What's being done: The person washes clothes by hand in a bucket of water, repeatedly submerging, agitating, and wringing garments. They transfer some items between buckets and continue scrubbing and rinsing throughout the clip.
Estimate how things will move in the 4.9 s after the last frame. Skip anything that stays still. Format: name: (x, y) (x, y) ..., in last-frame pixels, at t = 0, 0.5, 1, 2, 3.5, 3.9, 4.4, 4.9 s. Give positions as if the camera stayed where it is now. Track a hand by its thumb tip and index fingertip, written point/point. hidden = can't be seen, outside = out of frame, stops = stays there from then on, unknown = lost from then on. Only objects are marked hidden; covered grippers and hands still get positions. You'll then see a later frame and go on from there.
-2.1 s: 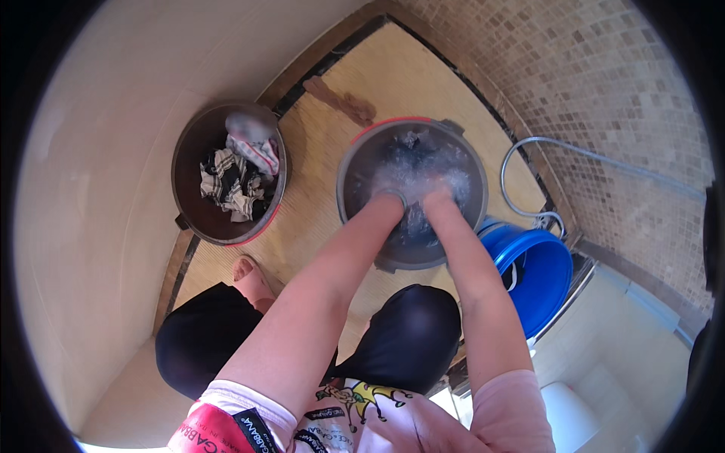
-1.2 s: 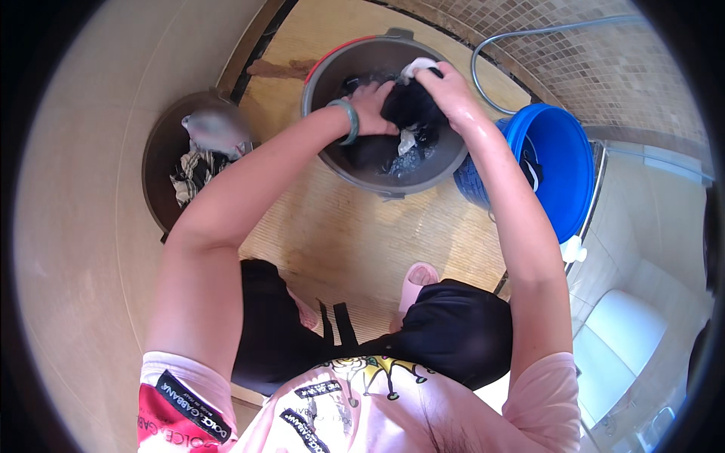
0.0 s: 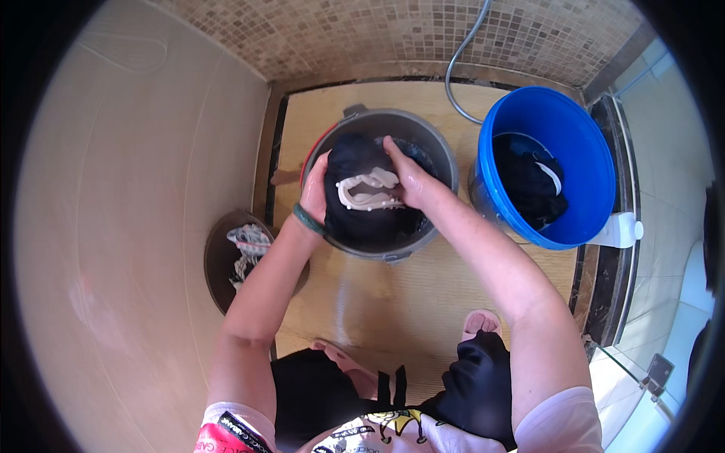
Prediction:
black garment with white collar: (362, 193) (380, 198) (393, 185) (375, 197) (386, 182) (399, 168) (382, 185) (396, 192)
left hand: (337, 152)/(366, 152) (361, 161)/(386, 165) (370, 183)/(368, 174) (358, 134)/(369, 141) (345, 121)/(368, 127) (386, 166)/(371, 156) (338, 148)/(355, 152) (382, 144)/(403, 153)
right hand: (386, 138)/(362, 155) (361, 145)/(373, 136) (395, 120)/(402, 117) (358, 163)/(362, 143) (373, 139)/(379, 135) (392, 118)/(397, 119) (320, 210)/(324, 203) (373, 129)/(389, 133)

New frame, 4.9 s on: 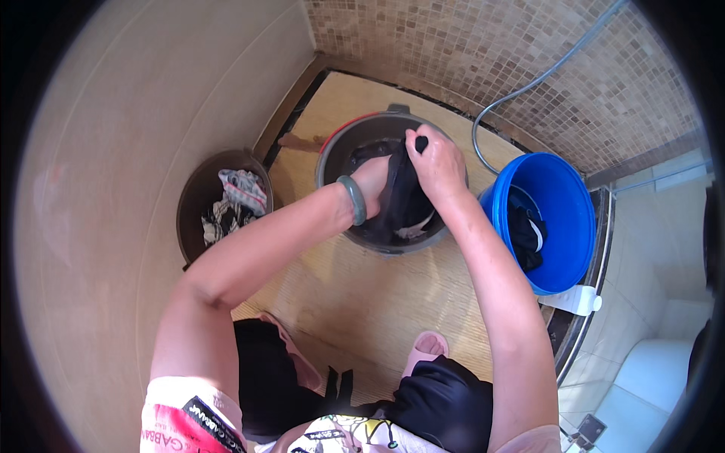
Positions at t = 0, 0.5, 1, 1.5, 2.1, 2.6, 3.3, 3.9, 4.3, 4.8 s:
black garment with white collar: (403, 195) (419, 177) (381, 209) (413, 186) (414, 178) (380, 186) (387, 187) (401, 212) (393, 201) (381, 199)
left hand: (410, 148)/(422, 163) (388, 151)/(387, 150) (383, 129)/(398, 143) (385, 193)/(380, 173) (390, 162)/(387, 151) (378, 112)/(399, 126) (378, 145)/(352, 135) (398, 171)/(389, 171) (386, 161)/(403, 169) (371, 145)/(380, 159)
right hand: (408, 131)/(418, 141) (442, 125)/(443, 129) (378, 157)/(380, 148) (439, 128)/(443, 137) (434, 136)/(433, 132) (360, 165)/(367, 156) (402, 154)/(410, 139) (400, 185)/(401, 178) (388, 143)/(397, 148) (392, 171)/(398, 156)

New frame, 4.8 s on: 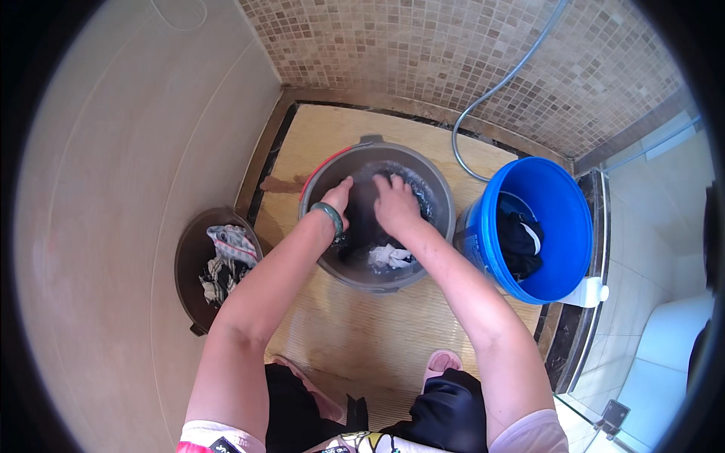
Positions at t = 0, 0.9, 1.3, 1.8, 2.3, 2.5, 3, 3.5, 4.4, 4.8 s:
black garment with white collar: (372, 230) (378, 239) (363, 224) (371, 238) (370, 236) (372, 230) (364, 224) (376, 239) (380, 216) (368, 229)
left hand: (353, 177)/(364, 188) (369, 194)/(384, 200) (346, 180)/(351, 187) (347, 182)/(361, 193) (351, 172)/(360, 179) (373, 183)/(369, 179) (350, 155)/(368, 161) (368, 211)/(361, 191) (341, 183)/(360, 187) (355, 168)/(357, 174)
right hand: (378, 200)/(382, 183) (361, 187)/(367, 193) (378, 195)/(378, 175) (361, 202)/(365, 197) (348, 205)/(351, 175) (370, 199)/(379, 185) (371, 183)/(372, 168) (380, 211)/(377, 193) (311, 207)/(320, 208) (356, 197)/(361, 182)

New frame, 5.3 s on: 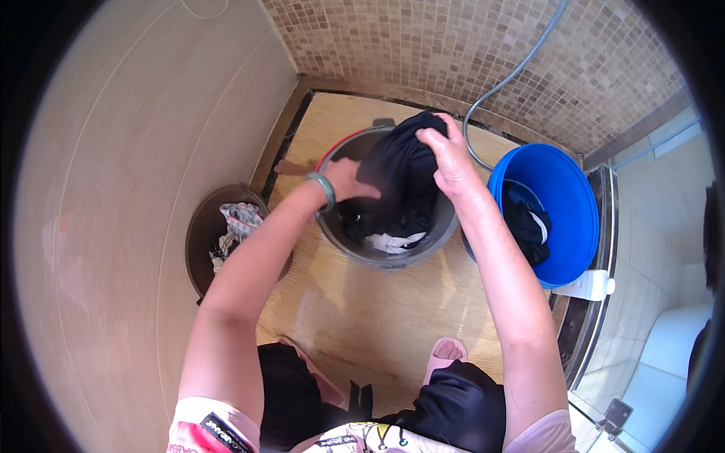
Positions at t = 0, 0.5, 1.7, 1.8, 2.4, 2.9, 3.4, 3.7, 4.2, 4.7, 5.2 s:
black garment with white collar: (399, 181) (389, 206) (389, 181) (391, 186) (396, 230) (386, 207) (364, 215) (357, 218) (342, 209) (355, 217) (364, 217)
left hand: (374, 197)/(366, 176) (386, 158)/(397, 164) (361, 158)/(358, 136) (365, 160)/(360, 138) (382, 188)/(381, 188) (367, 167)/(379, 176) (364, 187)/(366, 183) (359, 184)/(359, 174) (349, 180)/(349, 173) (355, 183)/(356, 182) (370, 186)/(367, 179)
right hand: (419, 131)/(424, 115) (394, 162)/(403, 155) (423, 141)/(421, 126) (424, 145)/(420, 129) (399, 193)/(393, 183) (353, 178)/(352, 175) (385, 187)/(384, 184) (379, 188)/(379, 183) (375, 185)/(376, 177) (379, 187)/(380, 180) (389, 186)/(388, 186)

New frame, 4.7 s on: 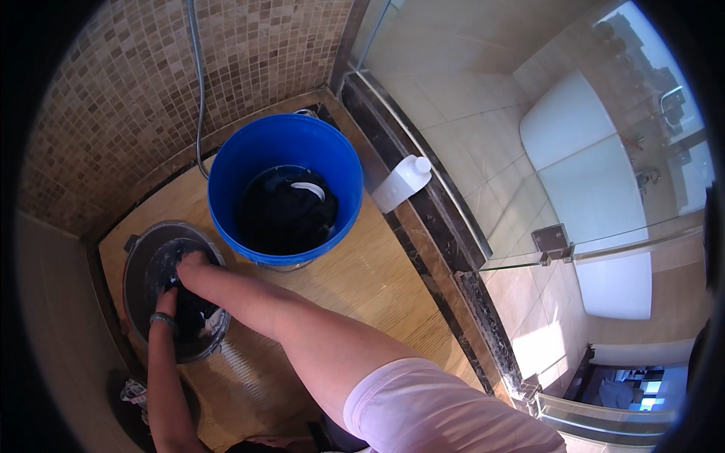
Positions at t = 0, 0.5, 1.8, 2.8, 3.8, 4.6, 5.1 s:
black garment with white collar: (195, 311) (199, 307) (199, 288) (151, 300) (143, 278) (189, 296) (212, 291)
left hand: (173, 287)/(175, 283) (180, 281)/(178, 275) (171, 264)/(183, 257) (85, 251)/(110, 245) (144, 261)/(157, 252) (165, 274)/(163, 272) (195, 289)/(184, 276)
right hand: (184, 276)/(183, 268) (188, 269)/(190, 268) (156, 264)/(164, 257) (111, 280)/(97, 235) (96, 267)/(100, 252) (164, 255)/(165, 248) (194, 285)/(176, 269)

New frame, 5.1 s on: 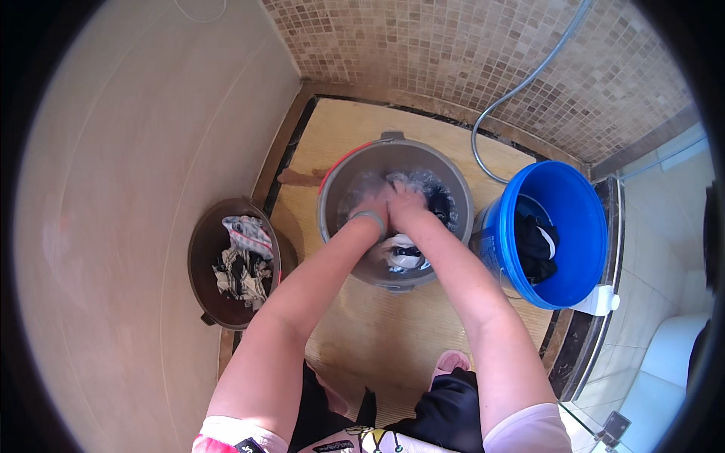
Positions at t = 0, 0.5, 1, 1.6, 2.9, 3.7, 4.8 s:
black garment with white collar: (406, 232) (403, 215) (413, 211) (378, 211) (397, 225) (390, 209) (393, 224)
left hand: (392, 216)/(391, 198) (400, 184)/(411, 143) (382, 173)/(387, 206) (385, 184)/(396, 187) (395, 191)/(394, 191) (365, 165)/(380, 172) (387, 183)/(388, 190)
right hand: (400, 215)/(396, 188) (394, 191)/(405, 136) (417, 198)/(425, 164) (366, 205)/(379, 185) (412, 184)/(418, 180) (401, 179)/(402, 178) (399, 193)/(403, 183)

